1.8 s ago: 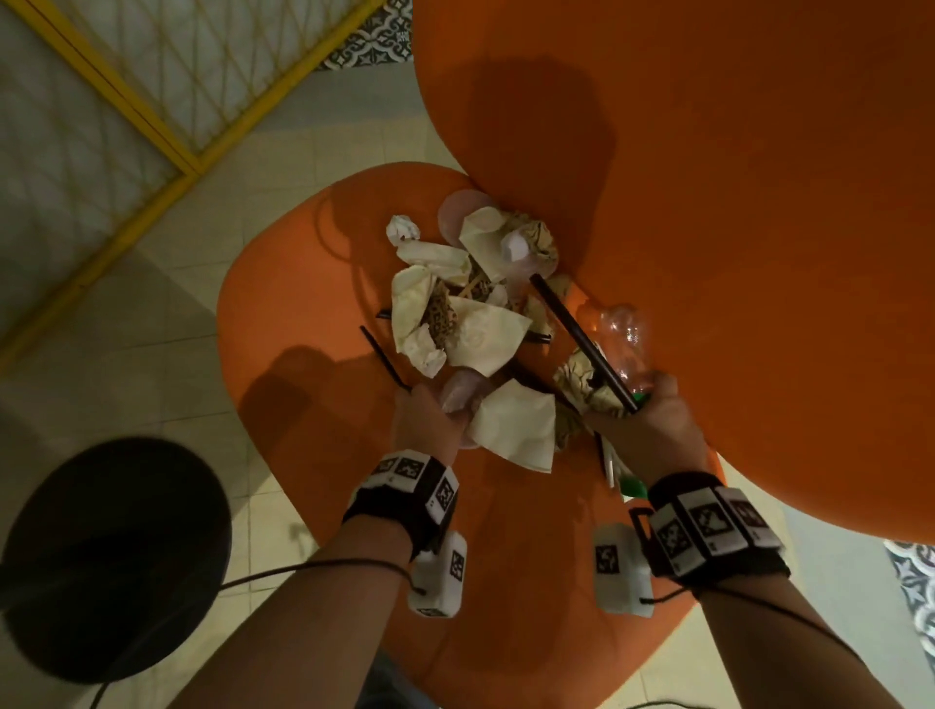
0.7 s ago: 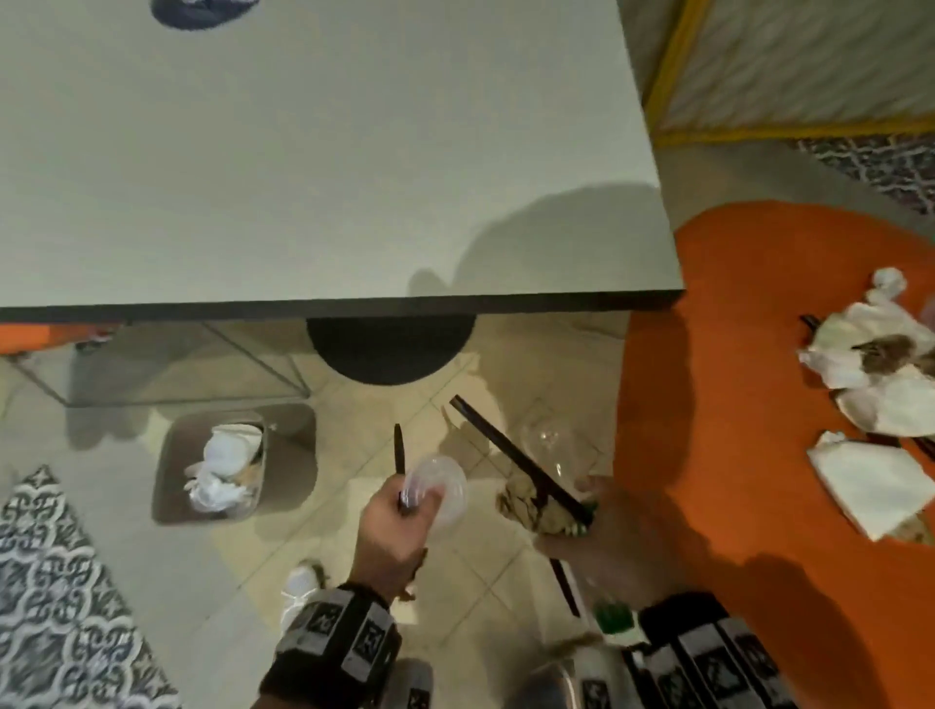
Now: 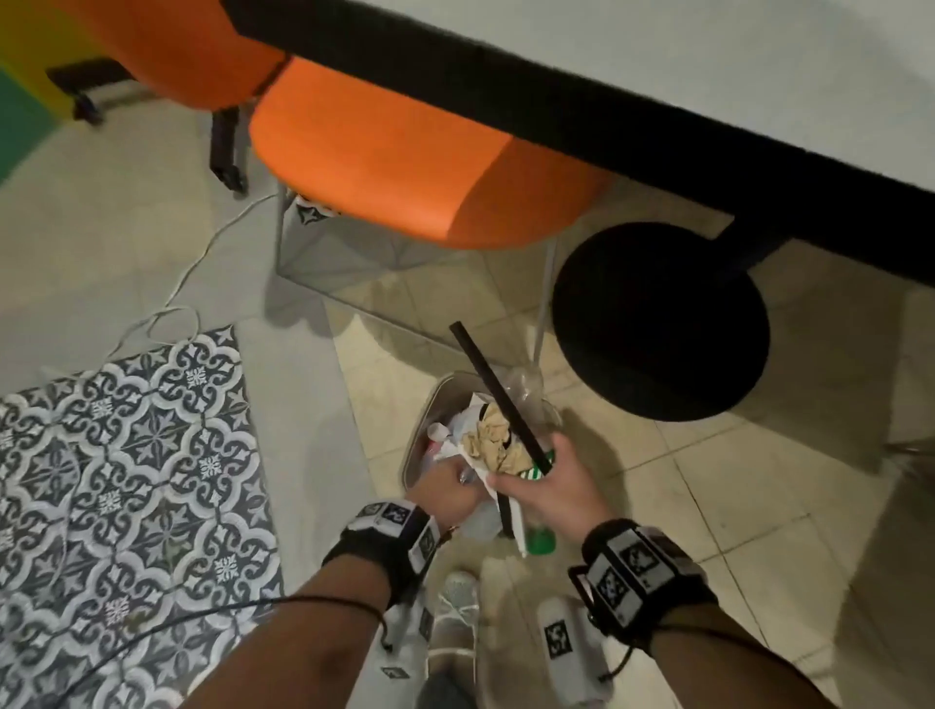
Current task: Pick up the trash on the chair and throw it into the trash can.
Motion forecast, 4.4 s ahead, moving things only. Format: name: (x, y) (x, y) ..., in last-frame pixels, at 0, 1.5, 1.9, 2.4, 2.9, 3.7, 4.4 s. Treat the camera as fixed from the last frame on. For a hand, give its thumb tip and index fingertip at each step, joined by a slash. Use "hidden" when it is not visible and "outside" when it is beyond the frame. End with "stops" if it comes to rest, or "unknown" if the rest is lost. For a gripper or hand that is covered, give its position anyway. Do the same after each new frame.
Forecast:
clear plastic bottle bunched with black straws and brown paper: (519, 436) (490, 436) stops
left hand: (502, 480)/(495, 466) (478, 470)/(480, 464) (449, 493)/(455, 487) (447, 491)/(454, 490) (475, 504)/(487, 499) outside outside
right hand: (491, 482)/(521, 445) (516, 499)/(520, 479) (542, 484)/(553, 468) (524, 440)/(529, 441) (563, 453)/(564, 454) outside outside

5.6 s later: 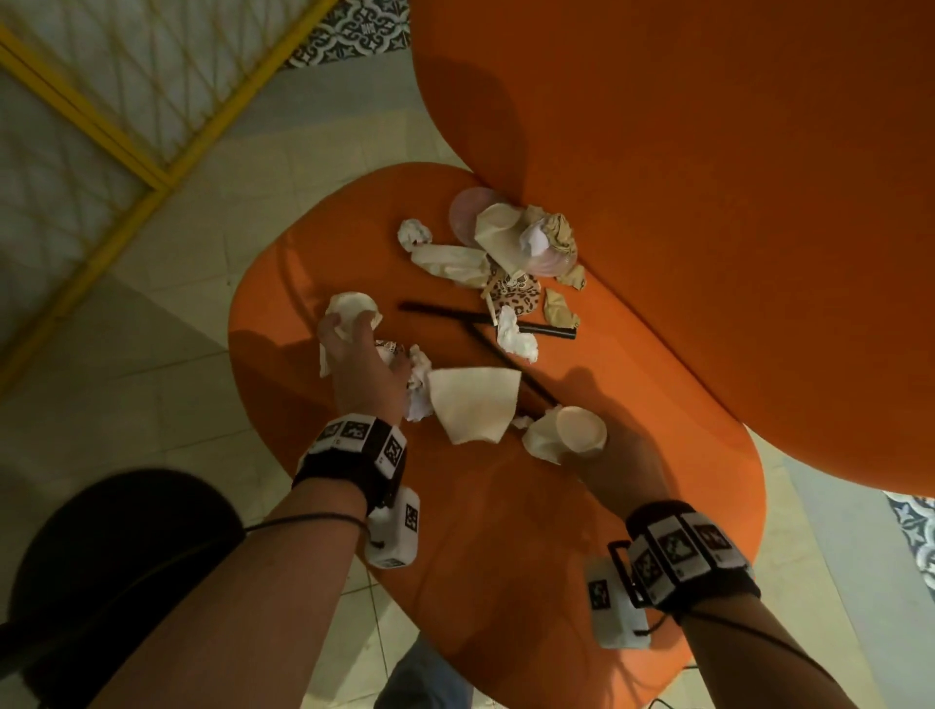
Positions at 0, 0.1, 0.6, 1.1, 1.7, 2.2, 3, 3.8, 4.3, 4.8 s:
large torn white paper cup: (565, 434) (579, 438) (538, 423) (481, 416) (542, 512) outside outside outside outside outside
pair of black straws: (519, 373) (533, 367) (480, 351) (430, 351) (471, 427) outside hidden outside stops
crushed leopard-print cup piece: (394, 358) (401, 361) (404, 391) (418, 416) (416, 519) outside outside hidden hidden hidden
cone-shaped torn paper cup: (349, 319) (359, 328) (356, 344) stops
crumpled white tissue: (418, 383) (417, 375) (427, 375) (437, 375) stops
left hand: (402, 353)/(376, 315) (403, 356)/(388, 335) (394, 346)/(364, 340) (432, 413)/(413, 393) (432, 498)/(402, 492) outside outside outside outside outside
right hand: (559, 453)/(580, 418) (566, 456)/(586, 415) (514, 445)/(528, 413) (456, 435)/(479, 406) (532, 540)/(538, 497) outside outside outside outside outside

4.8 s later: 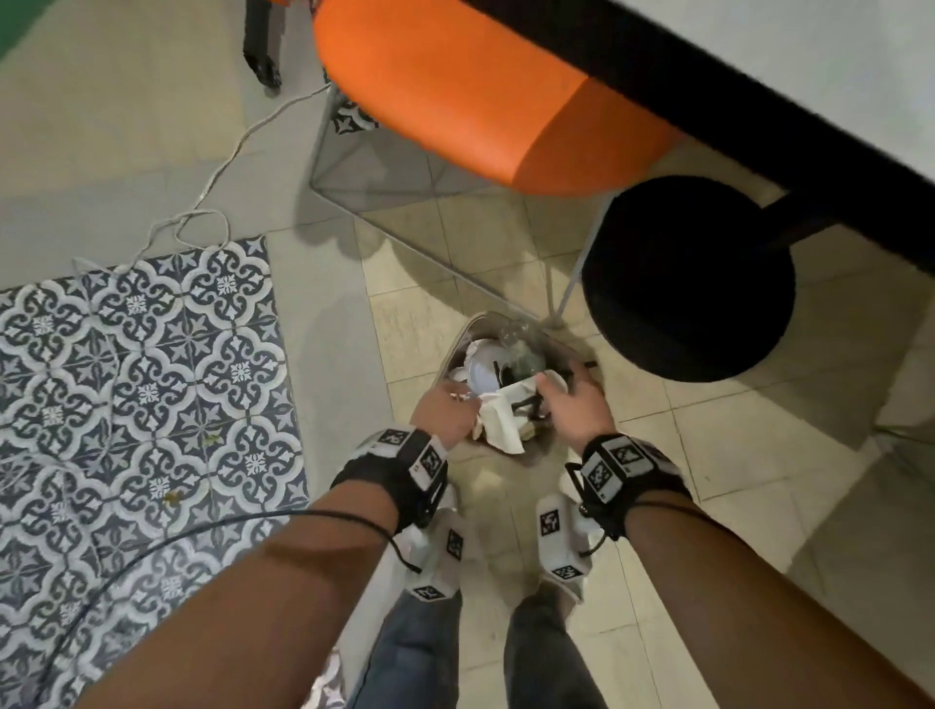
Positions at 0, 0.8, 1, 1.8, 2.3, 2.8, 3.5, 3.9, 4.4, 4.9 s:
left hand: (480, 397)/(475, 397) outside outside outside outside outside outside outside outside outside
right hand: (542, 372)/(571, 359) outside outside outside outside outside outside outside outside outside

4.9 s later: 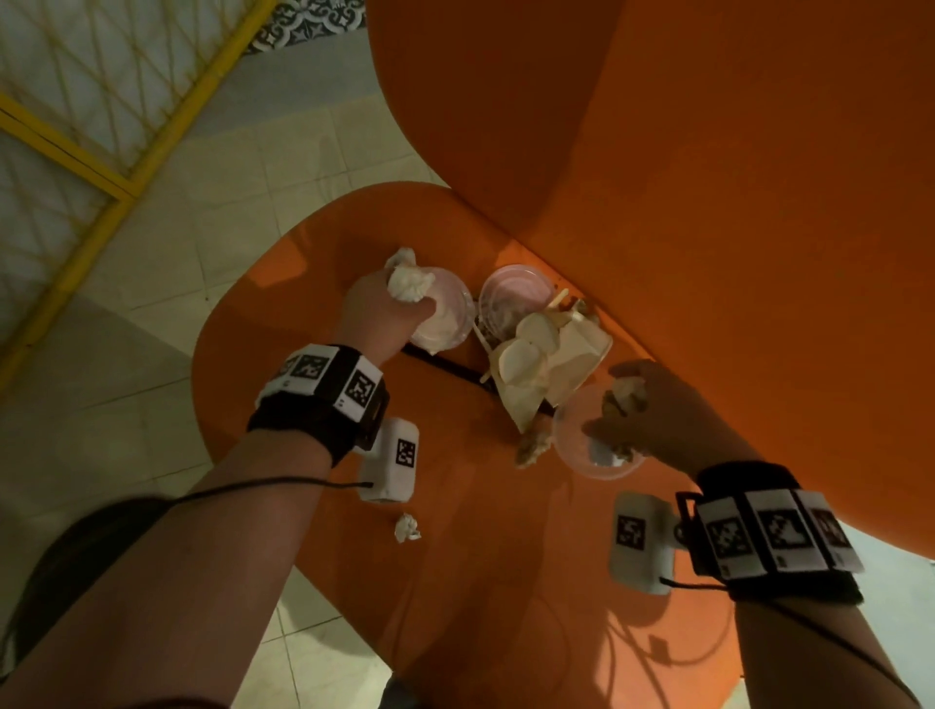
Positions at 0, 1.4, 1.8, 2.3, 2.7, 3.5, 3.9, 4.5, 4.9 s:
clear round plastic lid: (438, 308) (467, 532) (466, 582) (510, 594) (523, 593) outside outside outside outside
clear plastic lid with paper scraps: (599, 431) (585, 434) (611, 494) (572, 554) (572, 593) outside outside outside outside
folded white paper scrap: (434, 325) (471, 563) (490, 619) hidden hidden hidden hidden hidden hidden
crumpled white tissue: (409, 284) (437, 534) (434, 618) (500, 610) (513, 600) outside outside hidden hidden
twisted white tissue: hidden (625, 402) (677, 494) (645, 579) (651, 632) outside outside outside outside
left hand: (429, 301)/(416, 285) (470, 529)/(433, 503) (459, 589)/(425, 567) (514, 597)/(460, 544) (530, 588)/(501, 550) outside outside outside outside
right hand: (581, 422)/(606, 367) (593, 434)/(625, 383) (620, 495)/(645, 444) (583, 548)/(604, 502) (592, 595)/(605, 535) outside outside outside outside

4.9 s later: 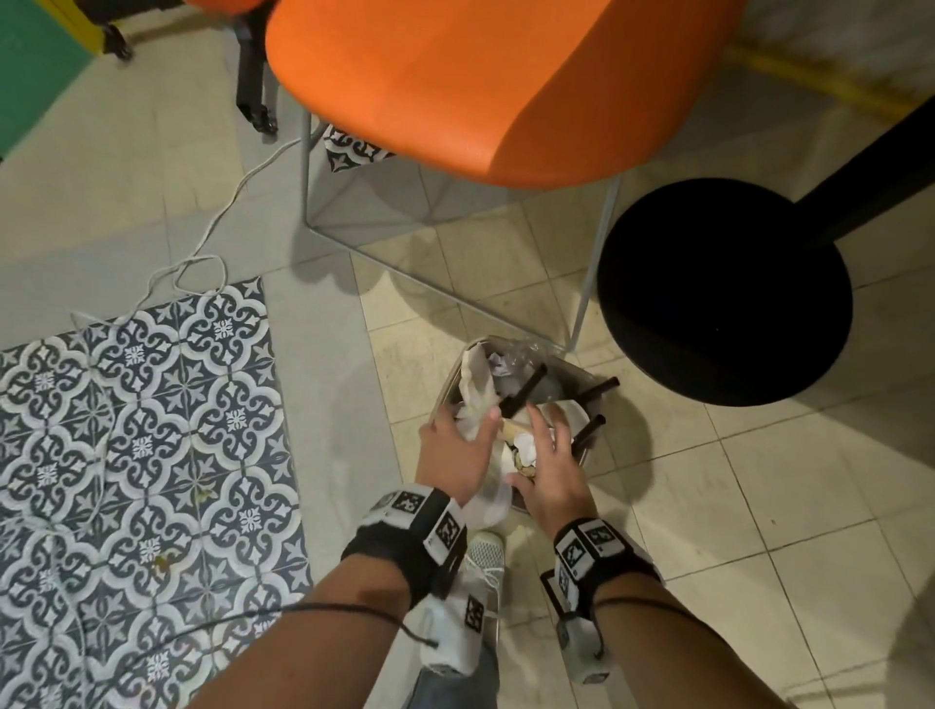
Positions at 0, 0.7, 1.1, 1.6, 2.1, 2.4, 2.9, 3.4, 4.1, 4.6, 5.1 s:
clear round plastic lid: (475, 409) (461, 403) (461, 403) (461, 403) (474, 393) stops
clear plastic lid with paper scraps: (508, 460) (498, 448) (502, 446) (514, 440) stops
twisted white tissue: (523, 450) (526, 457) (530, 461) (535, 451) (544, 449) (539, 448) hidden hidden hidden hidden hidden
left hand: (497, 414)/(453, 404) (488, 500)/(493, 458) (466, 484)/(510, 449) (497, 477)/(508, 471) (459, 397)/(453, 385) (465, 398)/(464, 381) (593, 463)/(590, 442) outside outside outside outside
right hand: (507, 474)/(532, 402) (506, 472)/(532, 411) (554, 489)/(541, 411) (544, 498)/(551, 423) (553, 472)/(560, 434) (548, 472)/(552, 433) (654, 520)/(625, 492) outside outside outside outside

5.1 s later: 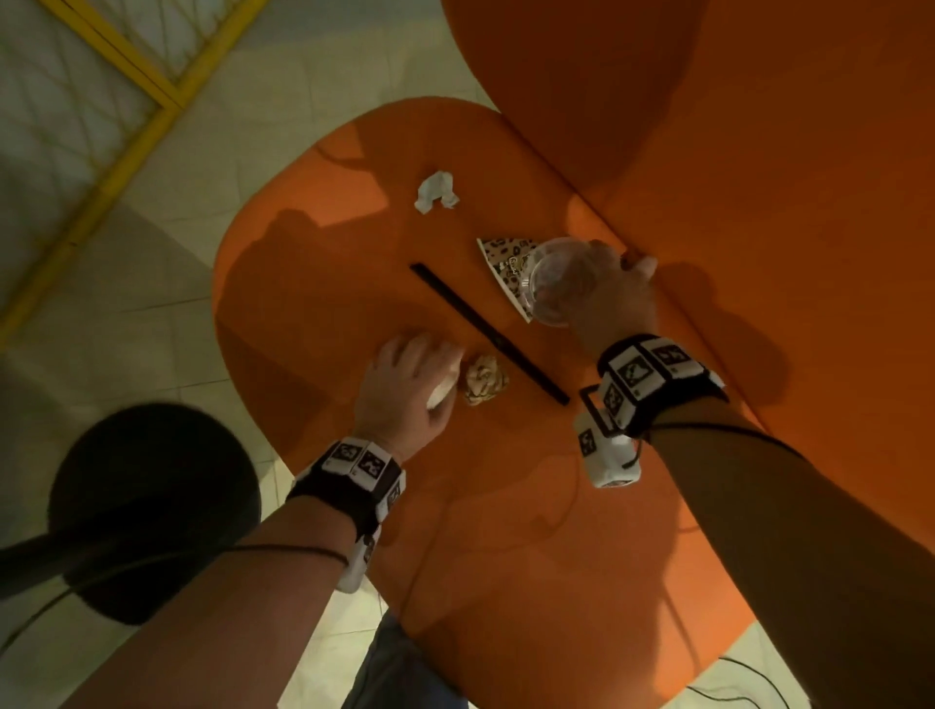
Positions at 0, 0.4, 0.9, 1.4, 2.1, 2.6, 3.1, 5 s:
cone-shaped torn paper cup: (443, 383) (431, 228) (465, 234) (436, 372) (478, 387) (453, 471) outside outside
pinkish clear plastic lid: (562, 281) (571, 267) (520, 281) (523, 373) (512, 386) (507, 424) (374, 665) outside
leopard-print paper cup piece: (505, 269) (505, 269) (500, 303) (495, 337) hidden hidden outside hidden
single black straw: (489, 333) (489, 333) (489, 333) (489, 333) (467, 315) (479, 371) outside hidden
crumpled brown paper ball: (484, 379) (484, 379) (484, 379) (484, 379) hidden hidden outside outside
thin wooden stirrer: (582, 261) (597, 221) (535, 236) (528, 286) (517, 357) (518, 423) hidden hidden
left hand: (457, 386)/(460, 352) (436, 219)/(426, 201) (439, 231)/(459, 212) (442, 400)/(419, 356) (488, 408)/(464, 361) (475, 462)/(447, 413) outside outside
right hand: (548, 291)/(592, 253) (571, 280)/(597, 247) (504, 278)/(544, 233) (507, 374)/(527, 338) (496, 395)/(517, 362) (489, 445)/(512, 403) outside outside

